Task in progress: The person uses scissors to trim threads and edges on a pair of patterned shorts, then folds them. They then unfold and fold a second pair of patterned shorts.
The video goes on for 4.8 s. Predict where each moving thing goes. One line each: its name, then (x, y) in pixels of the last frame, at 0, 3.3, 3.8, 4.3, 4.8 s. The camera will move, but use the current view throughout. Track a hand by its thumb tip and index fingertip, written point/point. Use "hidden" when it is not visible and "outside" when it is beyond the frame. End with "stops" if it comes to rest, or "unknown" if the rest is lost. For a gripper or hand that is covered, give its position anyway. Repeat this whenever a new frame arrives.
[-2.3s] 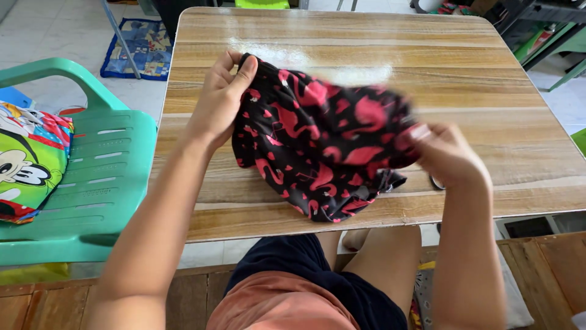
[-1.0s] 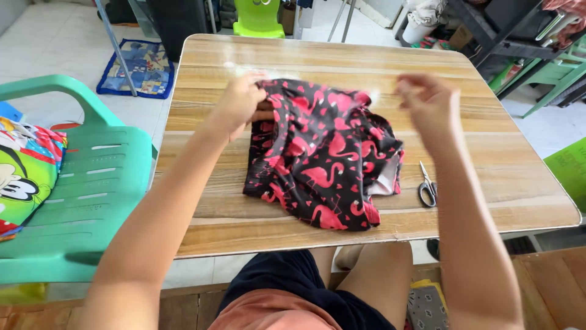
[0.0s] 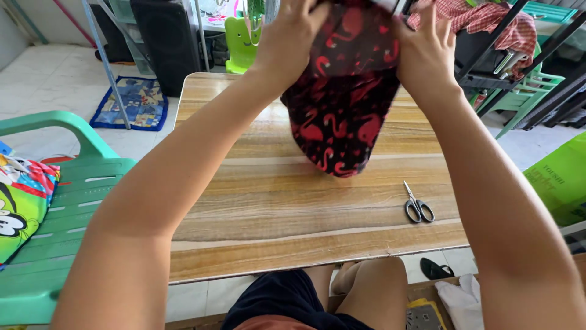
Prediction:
black shorts with pink flamingo print: (346, 87) (358, 82) (350, 81) (344, 79) (340, 88)
right hand: (409, 54)/(398, 21) (458, 21)/(476, 6) (442, 54)/(428, 24) (409, 35)/(390, 23) (411, 54)/(422, 24)

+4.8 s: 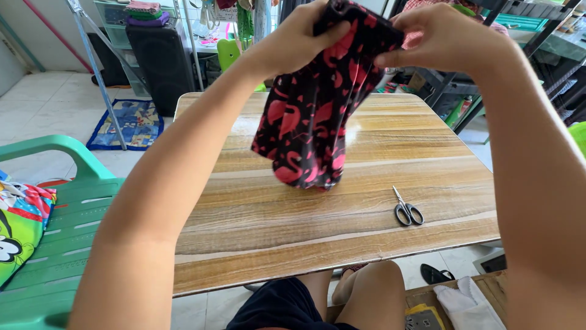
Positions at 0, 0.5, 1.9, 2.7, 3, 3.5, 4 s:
black shorts with pink flamingo print: (319, 99) (331, 124) (360, 94) (344, 83) (348, 87) (330, 91) (309, 197)
left hand: (348, 30)/(348, 18) (341, 33)/(338, 41) (306, 110)/(311, 85) (251, 72)/(257, 61) (244, 68)/(249, 56) (255, 79)/(257, 63) (235, 188)/(245, 190)
right hand: (382, 64)/(391, 36) (366, 69)/(383, 48) (435, 12)/(451, 3) (436, 38)/(432, 35) (447, 6)/(436, 22) (415, 40)/(421, 31) (364, 256)/(355, 244)

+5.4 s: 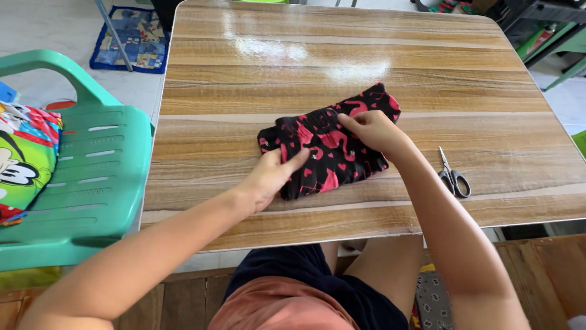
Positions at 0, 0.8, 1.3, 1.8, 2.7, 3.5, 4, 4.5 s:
black shorts with pink flamingo print: (330, 147) (325, 143) (332, 135) (341, 137) (405, 114) (415, 123) stops
left hand: (306, 149)/(312, 148) (291, 152)/(295, 128) (325, 162)/(318, 118) (343, 161)/(345, 122) (465, 163)/(468, 127) outside outside outside
right hand: (342, 116)/(346, 126) (345, 130)/(338, 118) (335, 159)/(337, 134) (412, 142)/(422, 129) outside outside outside outside

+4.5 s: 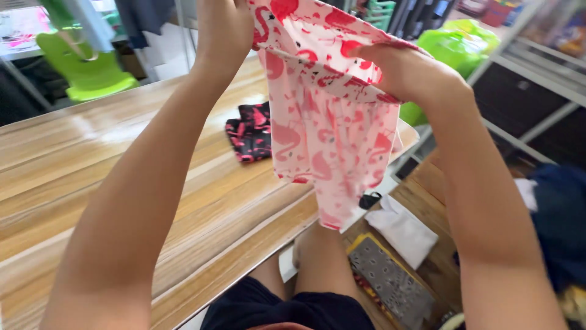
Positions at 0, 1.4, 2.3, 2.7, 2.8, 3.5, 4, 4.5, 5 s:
white shorts with pink flamingo print: (331, 110) (217, 88) (169, 87) (145, 105) (134, 76) (105, 41) (115, 53) (106, 38) (125, 41)
left hand: outside/(231, 3) (150, 114)/(134, 98) (8, 68)/(16, 33) (19, 71)/outside outside outside outside outside outside
right hand: (379, 78)/(354, 49) (266, 162)/(244, 148) (275, 133)/(262, 112) (210, 37)/(205, 28) outside outside outside outside outside

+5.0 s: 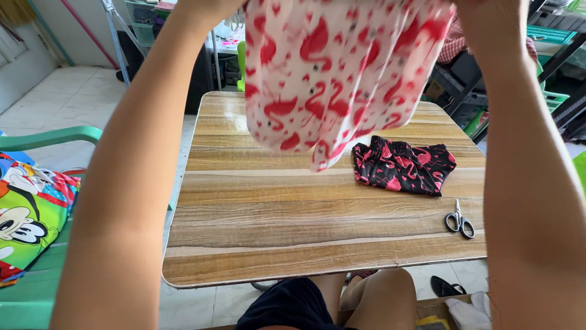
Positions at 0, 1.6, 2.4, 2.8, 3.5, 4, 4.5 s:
white shorts with pink flamingo print: (339, 73) (308, 111) (300, 115) (330, 114) (309, 118) (296, 109) (296, 118)
left hand: (263, 14)/(261, 12) (287, 19)/(298, 24) (304, 29)/(308, 43) (305, 48)/(305, 32) (335, 59)/(323, 19) (292, 51)/(278, 3) (282, 61)/(262, 49)
right hand: (432, 15)/(433, 7) (394, 84)/(348, 68) (364, 68)/(371, 60) (354, 50)/(355, 32) (353, 151)/(346, 176) (369, 117)/(357, 118) (373, 99)/(369, 98)

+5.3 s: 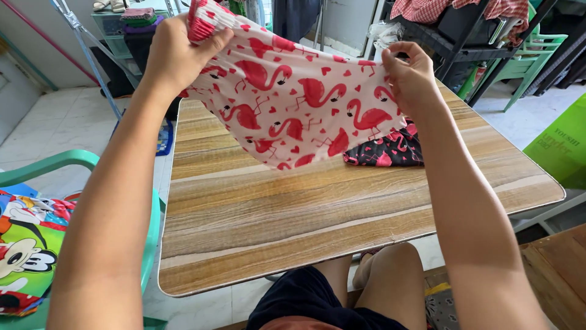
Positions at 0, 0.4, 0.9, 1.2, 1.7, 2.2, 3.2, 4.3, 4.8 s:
white shorts with pink flamingo print: (288, 99) (284, 110) (278, 110) (274, 99) (268, 114) (280, 90) (252, 92) (254, 197) (268, 181)
left hand: (228, 36)/(217, 33) (246, 40)/(218, 36) (245, 45)/(218, 35) (242, 47)/(220, 24) (237, 47)/(216, 22) (210, 42)/(204, 40) (204, 110)/(173, 94) (202, 193)/(231, 210) (223, 190)/(222, 196)
right hand: (385, 52)/(389, 50) (362, 96)/(355, 119) (354, 119)/(346, 110) (383, 99)/(376, 96) (355, 115)/(347, 108) (379, 64)/(377, 58) (339, 95)/(339, 89) (263, 231)/(271, 218) (279, 191)/(286, 165)

